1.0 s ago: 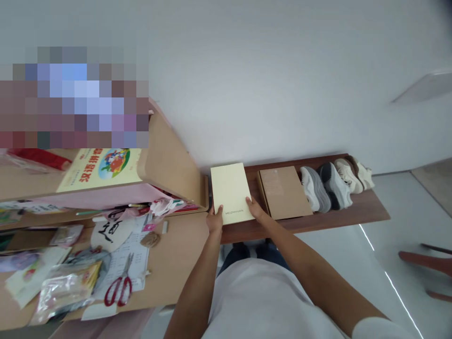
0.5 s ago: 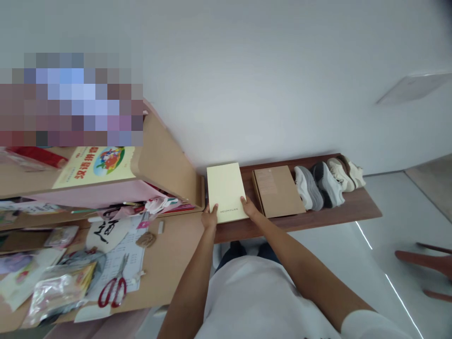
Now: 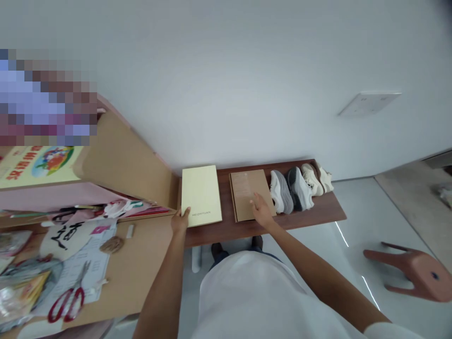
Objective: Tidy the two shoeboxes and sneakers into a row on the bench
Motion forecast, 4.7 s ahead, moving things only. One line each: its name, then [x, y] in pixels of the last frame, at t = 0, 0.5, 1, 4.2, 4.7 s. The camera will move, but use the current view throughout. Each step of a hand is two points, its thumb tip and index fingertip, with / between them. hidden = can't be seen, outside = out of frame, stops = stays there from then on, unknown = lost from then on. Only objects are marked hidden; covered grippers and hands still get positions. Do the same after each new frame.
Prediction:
brown cardboard shoebox: [251, 194] [250, 194] [248, 188] [237, 188] [238, 187]
left hand: [189, 208]/[182, 207] [237, 202]/[233, 201] [231, 195]/[230, 193] [229, 206]/[230, 208] [229, 210]/[233, 210]
right hand: [251, 202]/[252, 192] [259, 199]/[266, 189] [258, 192]/[264, 183] unknown

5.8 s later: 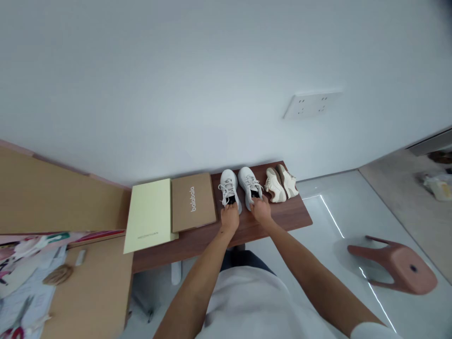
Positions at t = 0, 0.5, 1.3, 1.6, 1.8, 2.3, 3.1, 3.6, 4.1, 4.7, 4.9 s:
small cream sneaker: [275, 186] [275, 186] [275, 186] [275, 184] [271, 181] [269, 178] stops
small cream sneaker: [288, 182] [288, 182] [288, 182] [286, 181] [288, 180] [283, 176] stops
left hand: [235, 213]/[239, 210] [233, 210]/[237, 210] [271, 211]/[266, 199] [275, 202]/[272, 199] [273, 199]/[271, 195] [275, 194]/[274, 190] [273, 195]/[272, 192] [276, 202]/[274, 190] [267, 230]/[268, 226] [276, 197]/[271, 192] [273, 193]/[271, 193]
right hand: [251, 207]/[249, 203] [246, 207]/[243, 207] [293, 198]/[295, 192] [292, 195]/[290, 187] [290, 193]/[290, 189] [283, 192]/[281, 187] [281, 194]/[279, 190] [285, 196]/[281, 190] [288, 221]/[283, 221] [282, 194]/[283, 186] [286, 189]/[286, 188]

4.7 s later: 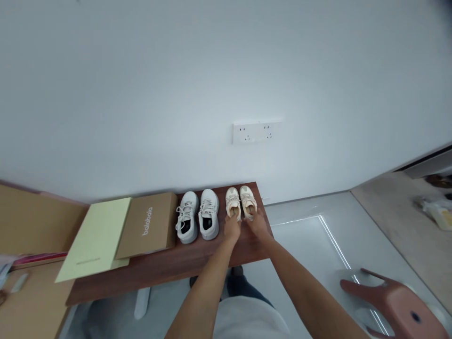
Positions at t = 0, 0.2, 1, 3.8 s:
brown cardboard shoebox: [148, 224] [148, 224] [148, 224] [158, 219]
small cream sneaker: [233, 202] [233, 204] [240, 212] [240, 212]
small cream sneaker: [248, 201] [249, 202] [257, 208] [257, 208]
left hand: [239, 224]/[237, 217] [238, 218]/[237, 218] [231, 231]/[227, 226] [129, 250]/[138, 246]
right hand: [247, 220]/[250, 211] [250, 215]/[252, 213] [265, 223]/[266, 223] [169, 237]/[175, 231]

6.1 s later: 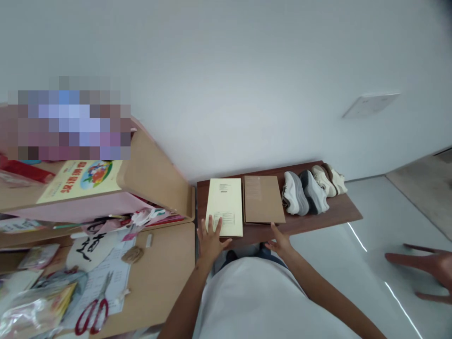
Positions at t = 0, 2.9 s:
left hand: [230, 240]/[221, 221] [203, 219]/[208, 220]
right hand: [268, 222]/[274, 225] [234, 211]/[234, 208]

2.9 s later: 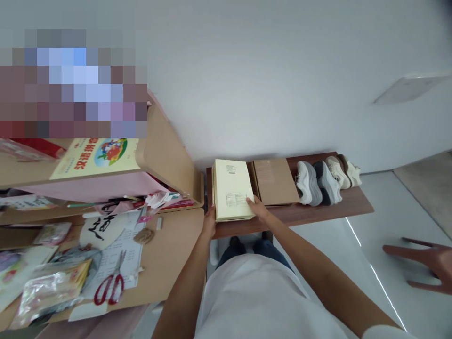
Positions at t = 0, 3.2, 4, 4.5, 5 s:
left hand: [214, 204]/[218, 205] [218, 199]/[216, 203] [218, 199]/[211, 195] stops
right hand: [246, 197]/[245, 195] [242, 190]/[240, 185] [243, 195]/[244, 187] stops

